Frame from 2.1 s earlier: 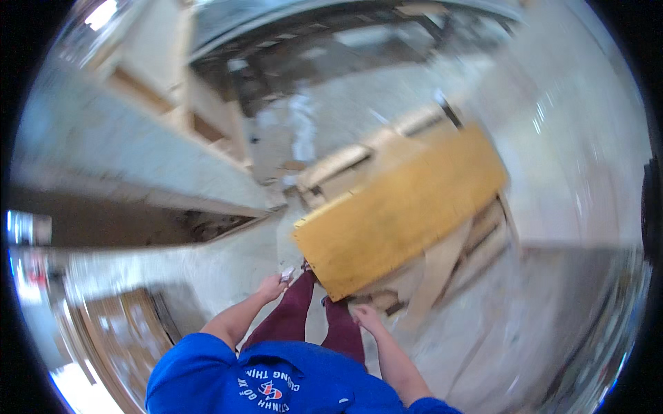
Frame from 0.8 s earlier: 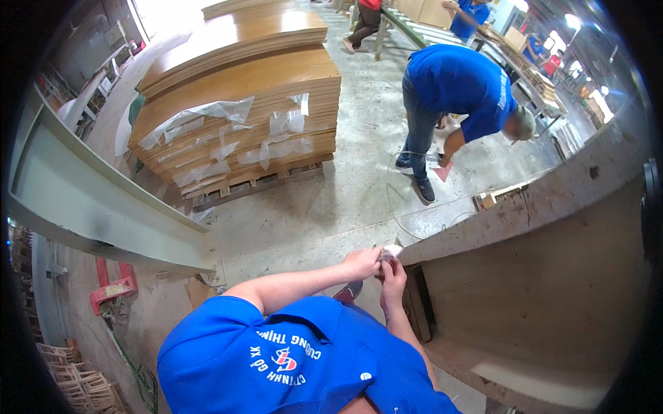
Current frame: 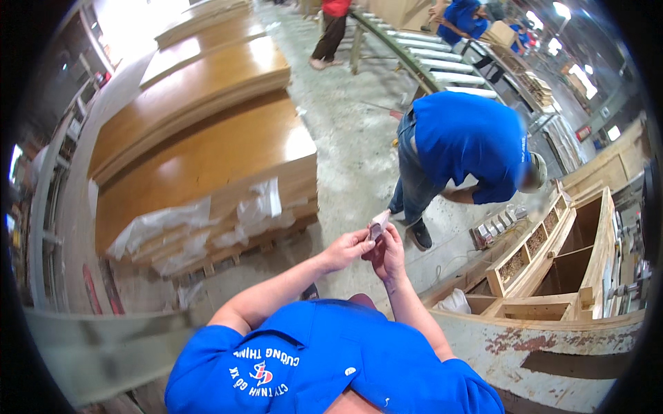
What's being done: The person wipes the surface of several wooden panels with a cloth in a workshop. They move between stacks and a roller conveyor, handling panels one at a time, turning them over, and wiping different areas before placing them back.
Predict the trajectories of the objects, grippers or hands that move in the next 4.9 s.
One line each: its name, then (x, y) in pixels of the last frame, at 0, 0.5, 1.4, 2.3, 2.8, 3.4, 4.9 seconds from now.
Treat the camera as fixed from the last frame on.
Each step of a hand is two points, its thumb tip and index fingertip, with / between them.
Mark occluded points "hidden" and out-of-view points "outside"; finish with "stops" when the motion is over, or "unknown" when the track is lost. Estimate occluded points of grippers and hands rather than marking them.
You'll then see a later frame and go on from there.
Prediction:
small pale pink cone-shaped packet: (378, 225) (422, 131) (403, 47) (335, 6) outside outside outside
left hand: (374, 242)/(382, 241) (418, 144)/(420, 149) (399, 51)/(399, 55) (337, 8)/(338, 10) outside outside (259, 10)/(257, 12)
right hand: (386, 230)/(381, 225) (426, 141)/(422, 135) (403, 47)/(399, 44) (338, 6)/(333, 7) outside outside outside

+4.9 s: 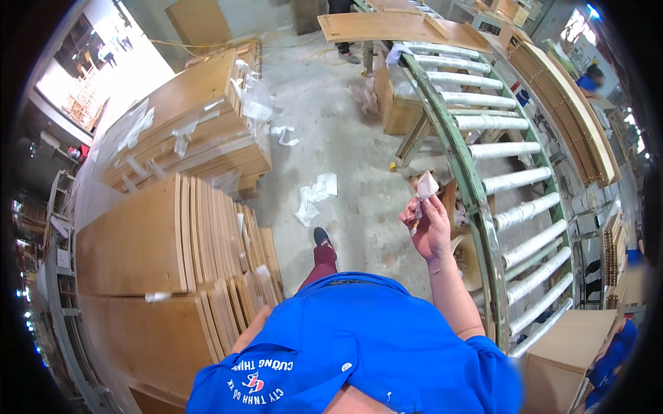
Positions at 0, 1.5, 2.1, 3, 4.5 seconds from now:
small pale pink cone-shaped packet: (426, 187) (413, 64) (398, 88) (439, 212) hidden
varnished wooden panel with battens: (404, 29) (401, 29) (420, 52) (476, 127) (492, 164)
left hand: (286, 302)/(281, 306) (333, 29)/(334, 37) (377, 74)/(380, 78) (462, 132)/(461, 137) (486, 127)/(480, 121)
right hand: (428, 201)/(420, 185) (399, 60)/(402, 62) (394, 79)/(392, 84) (444, 198)/(442, 202) (555, 305)/(552, 309)

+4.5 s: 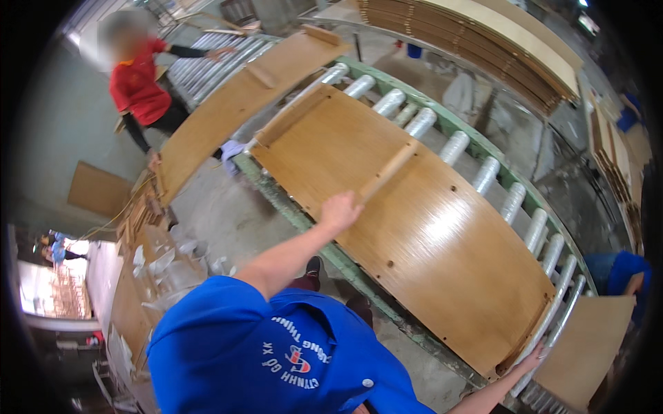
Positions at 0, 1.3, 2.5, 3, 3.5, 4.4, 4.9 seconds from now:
small pale pink cone-shaped packet: hidden hidden hidden hidden hidden (268, 225) (282, 256)
varnished wooden panel with battens: (404, 217) (363, 147) stops
white foam wrapping scraps: hidden (249, 293) (292, 243) (247, 185) (253, 190) (235, 190) (273, 205)
large open cardboard box of wrapping scraps: (271, 178) (271, 178) (271, 178) (271, 178) (271, 178) (273, 186) (275, 195)
left hand: (363, 207)/(351, 201) (271, 309)/(273, 306) (281, 243)/(281, 240) (265, 193)/(258, 185) (270, 198)/(269, 192) (225, 183)/(221, 181) (261, 189)/(266, 187)
right hand: (540, 342)/(540, 340) (360, 162)/(365, 165) (377, 188)/(371, 189) unknown

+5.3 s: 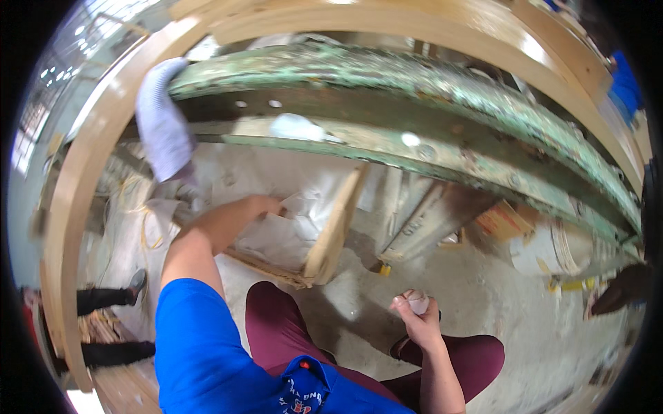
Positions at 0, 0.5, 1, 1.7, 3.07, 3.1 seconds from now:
small pale pink cone-shaped packet: (417, 303) (388, 236) (381, 276) (629, 167) hidden hidden
white foam wrapping scraps: (285, 230) (269, 228) (269, 228) hidden hidden hidden
large open cardboard box of wrapping scraps: (278, 219) (261, 219) (268, 237) (282, 217) stops
left hand: (275, 223)/(281, 216) (258, 285)/(258, 263) (261, 284)/(256, 265) (466, 391)/(450, 369) unknown
right hand: (395, 298)/(394, 308) (366, 240)/(364, 247) (366, 279)/(366, 289) unknown

